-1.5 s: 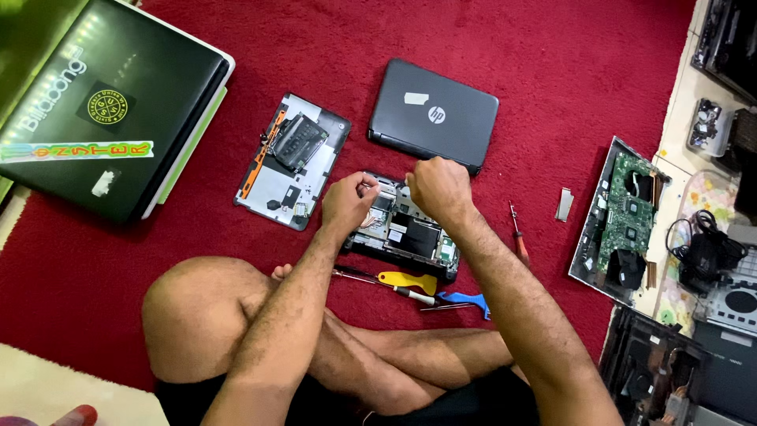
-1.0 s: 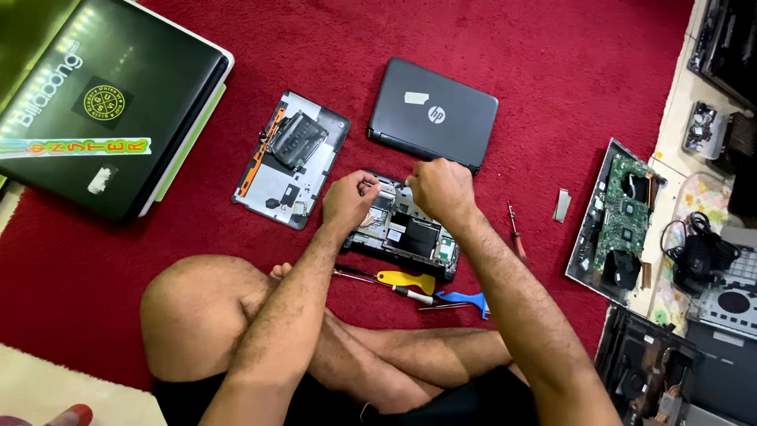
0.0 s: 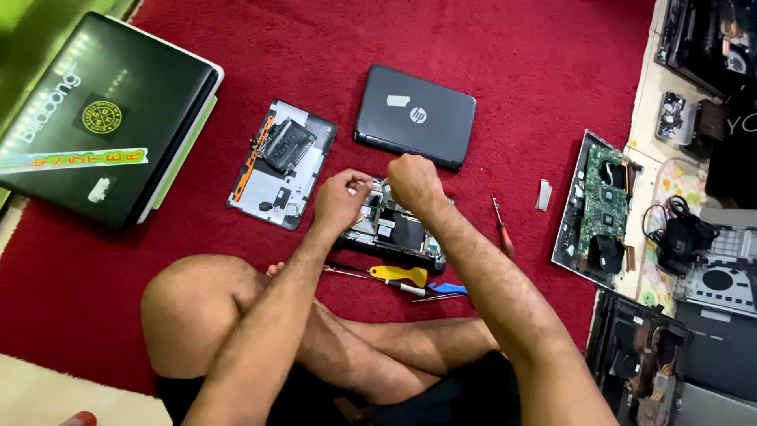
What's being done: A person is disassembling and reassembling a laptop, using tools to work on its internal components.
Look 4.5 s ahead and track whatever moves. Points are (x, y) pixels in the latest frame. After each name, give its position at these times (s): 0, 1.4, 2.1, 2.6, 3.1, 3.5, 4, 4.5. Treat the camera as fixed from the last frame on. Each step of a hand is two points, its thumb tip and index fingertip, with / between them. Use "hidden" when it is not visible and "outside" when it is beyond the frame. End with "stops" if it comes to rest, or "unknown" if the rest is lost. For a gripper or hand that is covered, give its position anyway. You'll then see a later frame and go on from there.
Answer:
silver precision screwdriver: (381, 183) (388, 177) (388, 175) (389, 175) (384, 165) (374, 169) (370, 160) hidden
left hand: (372, 188)/(371, 182) (357, 203)/(359, 193) (358, 202)/(360, 192) (357, 200)/(360, 191) (355, 185)/(361, 182) (299, 163)/(294, 176) (287, 181)/(286, 185) (287, 183)/(286, 187)
right hand: (398, 180)/(400, 179) (391, 187)/(397, 167) (396, 173)/(393, 169) (394, 178)/(393, 174) (381, 169)/(379, 162) (372, 169)/(374, 166) (367, 159)/(370, 158) (362, 166)/(366, 168)

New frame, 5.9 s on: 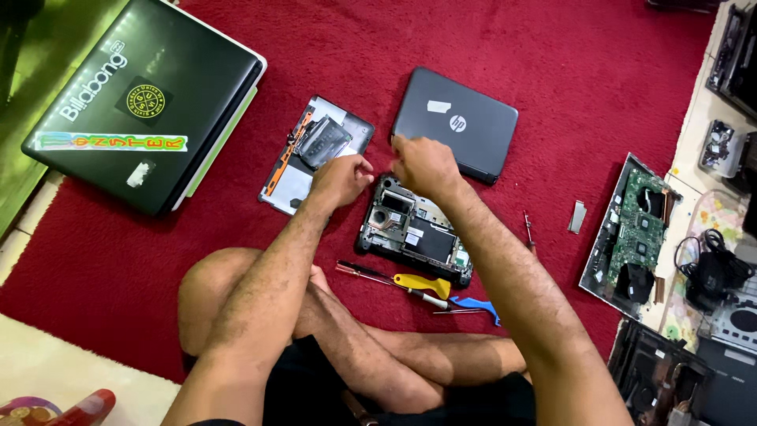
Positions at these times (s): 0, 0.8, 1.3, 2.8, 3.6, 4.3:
small black laptop with bottom cover removed: (415, 232) (415, 232) (415, 232) (442, 223) (432, 237) (409, 231)
silver precision screwdriver: hidden (398, 164) (482, 186) (504, 247) stops
left hand: (370, 179)/(372, 172) (372, 183)/(376, 174) (329, 169)/(325, 175) (408, 213)/(378, 180) (401, 216)/(375, 182) (366, 288)/(359, 249)
right hand: (398, 166)/(400, 158) (400, 168)/(400, 164) (500, 204)/(506, 189) (502, 239)/(500, 225) (491, 255)/(489, 237) (474, 215)/(465, 217)

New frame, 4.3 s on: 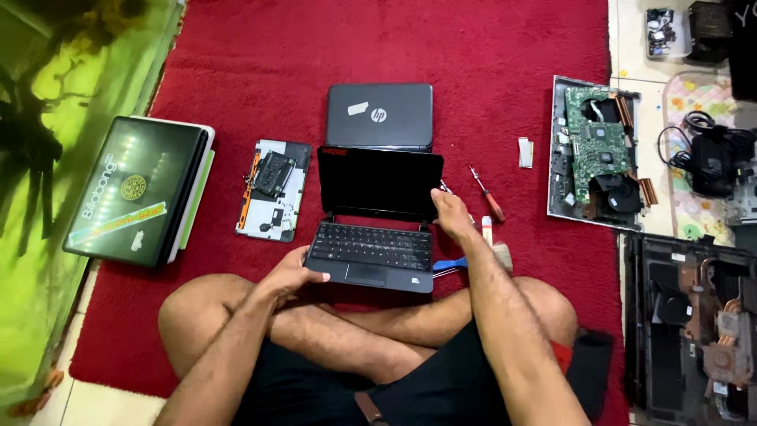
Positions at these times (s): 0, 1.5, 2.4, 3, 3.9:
small black laptop with bottom cover removed: (375, 225) (379, 192) stops
small white and red pry tool: (487, 231) (488, 240) (421, 214) (375, 196) hidden
left hand: (334, 281)/(326, 252) (350, 246)/(323, 209) (352, 246)/(333, 217) (367, 249)/(354, 205) (370, 255)/(359, 210)
right hand: (434, 191)/(432, 197) (484, 248)/(493, 231) (498, 217)/(500, 213) (378, 199)/(379, 195) (347, 192)/(351, 194)

